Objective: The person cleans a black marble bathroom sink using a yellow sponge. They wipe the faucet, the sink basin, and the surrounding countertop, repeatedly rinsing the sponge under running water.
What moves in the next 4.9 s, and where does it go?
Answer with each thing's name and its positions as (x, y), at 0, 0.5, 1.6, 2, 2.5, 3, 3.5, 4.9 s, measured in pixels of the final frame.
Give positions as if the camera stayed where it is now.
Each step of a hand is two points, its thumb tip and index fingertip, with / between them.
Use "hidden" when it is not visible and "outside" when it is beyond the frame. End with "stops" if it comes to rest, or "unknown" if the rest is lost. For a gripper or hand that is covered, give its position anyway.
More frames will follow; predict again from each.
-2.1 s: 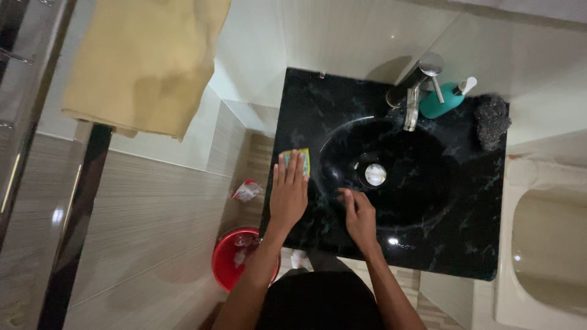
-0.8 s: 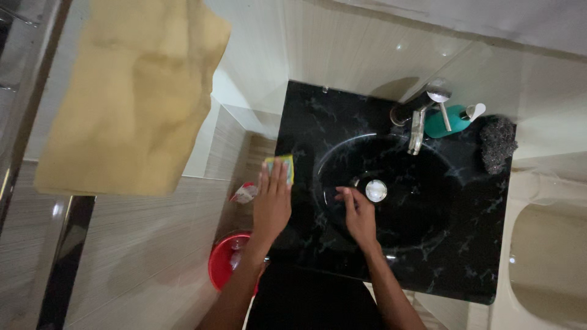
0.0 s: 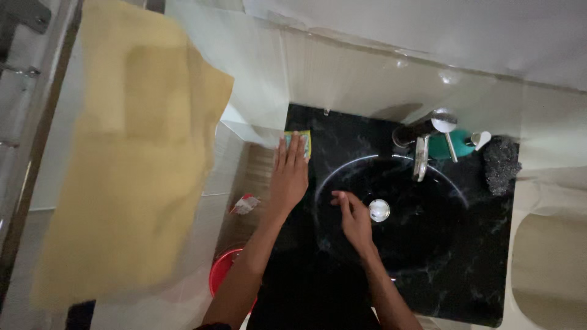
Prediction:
yellow sponge with patterned back: (297, 144) (302, 114) (332, 132) (337, 167) (374, 197) (396, 187) (398, 184) (397, 179)
left hand: (308, 160)/(301, 138) (313, 130)/(306, 108) (341, 151)/(339, 127) (339, 183)/(345, 160) (371, 195)/(372, 191) (386, 177)/(392, 178) (394, 177)/(398, 175) (395, 174)/(396, 175)
right hand: (341, 195)/(334, 193) (342, 182)/(335, 182) (360, 192)/(351, 190) (370, 209)/(362, 208) (424, 216)/(417, 206) (455, 161)/(449, 149) (443, 174)/(438, 168) (401, 180)/(398, 173)

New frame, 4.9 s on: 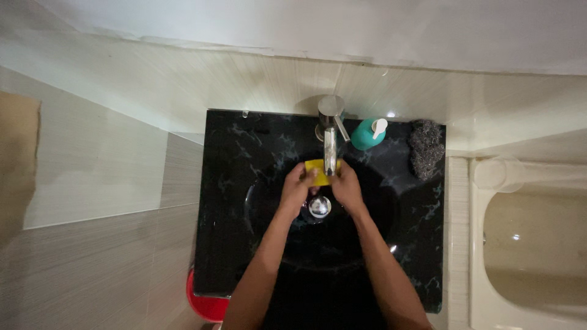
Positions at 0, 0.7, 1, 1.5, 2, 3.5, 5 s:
yellow sponge with patterned back: (322, 172) (335, 178) (339, 181) (324, 208) (319, 189) (270, 219) (313, 216)
chrome faucet lever handle: (338, 120) (338, 120) (337, 128) (342, 135) stops
left hand: (316, 169)/(319, 169) (321, 152)/(328, 128) (324, 153)/(342, 133) (315, 190)/(321, 195) (312, 192)/(315, 185) (237, 217)/(242, 212) (263, 232)/(268, 224)
right hand: (328, 173)/(326, 166) (337, 174)/(334, 168) (337, 179)/(338, 173) (325, 210)/(324, 199) (313, 202)/(324, 187) (265, 238)/(270, 217) (324, 221)/(315, 213)

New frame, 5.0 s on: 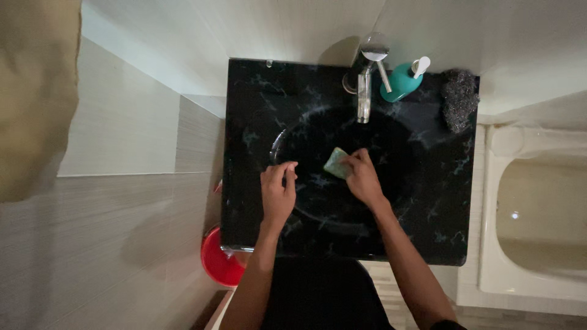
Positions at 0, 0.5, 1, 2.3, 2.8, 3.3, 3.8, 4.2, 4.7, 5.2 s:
yellow sponge with patterned back: (338, 163) (341, 159) (344, 158) (350, 159) (349, 152) (371, 141) (352, 134) (381, 153) (341, 188) (387, 158)
left hand: (294, 169)/(298, 164) (312, 167)/(312, 163) (326, 169)/(331, 161) (329, 172)/(335, 164) (333, 167)/(334, 162) (336, 164)/(335, 160) (329, 168)/(327, 166) (325, 169)/(324, 167) (322, 175)/(320, 173) (318, 179)/(316, 178)
right hand: (350, 168)/(341, 160) (348, 170)/(343, 156) (347, 173)/(336, 159) (354, 174)/(343, 156) (353, 167)/(340, 151) (372, 161)/(364, 149) (365, 153)/(351, 136) (384, 172)/(378, 159) (331, 205)/(332, 185) (376, 181)/(381, 160)

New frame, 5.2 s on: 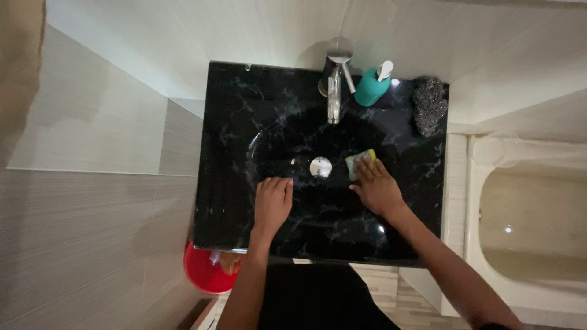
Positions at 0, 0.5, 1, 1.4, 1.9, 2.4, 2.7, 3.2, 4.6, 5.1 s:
yellow sponge with patterned back: (361, 163) (305, 202) (292, 206) (264, 156) (253, 161) (278, 133) (270, 140) (340, 126) (329, 140) (353, 139)
left hand: (292, 182)/(291, 182) (277, 195)/(277, 189) (244, 194)/(245, 183) (231, 186)/(231, 172) (224, 177)/(227, 163) (225, 170)/(229, 160) (234, 166)/(237, 156) (249, 163)/(251, 153) (264, 169)/(266, 161) (272, 174)/(273, 166)
right hand: (351, 186)/(356, 165) (291, 222)/(300, 200) (285, 220)/(290, 205) (250, 179)/(263, 154) (240, 186)/(250, 158) (261, 155)/(274, 132) (251, 162)/(271, 137) (313, 143)/(334, 124) (318, 153)/(328, 131) (341, 155)/(351, 131)

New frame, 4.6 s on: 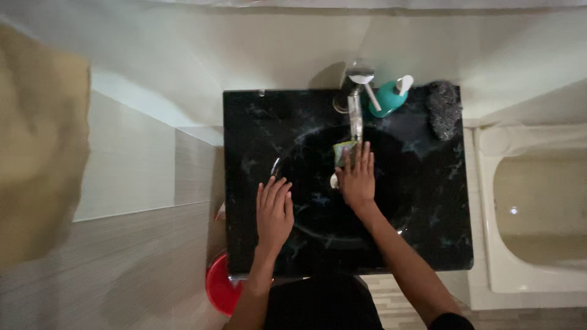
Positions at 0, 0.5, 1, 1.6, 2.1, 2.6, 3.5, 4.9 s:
yellow sponge with patterned back: (347, 154) (370, 151) (380, 163) (371, 179) (388, 199) (319, 218) (277, 263) (230, 229)
left hand: (289, 194)/(289, 185) (298, 198)/(297, 189) (306, 204)/(303, 197) (314, 210)/(310, 203) (312, 214)/(309, 207) (290, 224)/(284, 210) (240, 258)/(237, 241) (208, 249)/(203, 232)
right hand: (336, 168)/(345, 146) (359, 167)/(367, 144) (379, 179)/(381, 154) (375, 192)/(371, 172) (389, 210)/(389, 193) (314, 232)/(317, 215) (275, 283)/(268, 264) (233, 251)/(222, 231)

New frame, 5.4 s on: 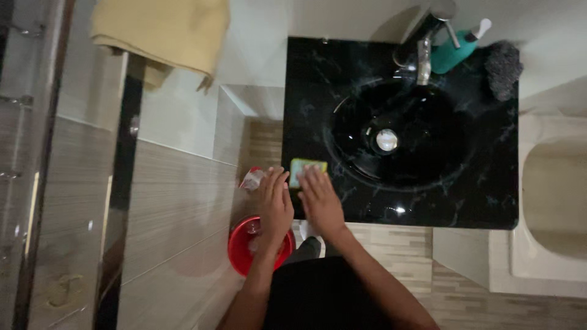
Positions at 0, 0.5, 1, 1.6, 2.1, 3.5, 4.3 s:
yellow sponge with patterned back: (308, 173) (406, 204) (361, 192) (365, 191) (313, 154) (305, 47) (336, 65)
left hand: (287, 186)/(287, 172) (315, 198)/(316, 185) (335, 215)/(334, 201) (373, 208)/(367, 187) (323, 172)/(313, 153) (312, 60)/(308, 47) (347, 80)/(345, 59)
right hand: (302, 194)/(301, 174) (391, 220)/(401, 203) (356, 209)/(357, 190) (388, 212)/(385, 200) (365, 179)/(362, 171) (348, 99)/(344, 97) (371, 107)/(366, 105)

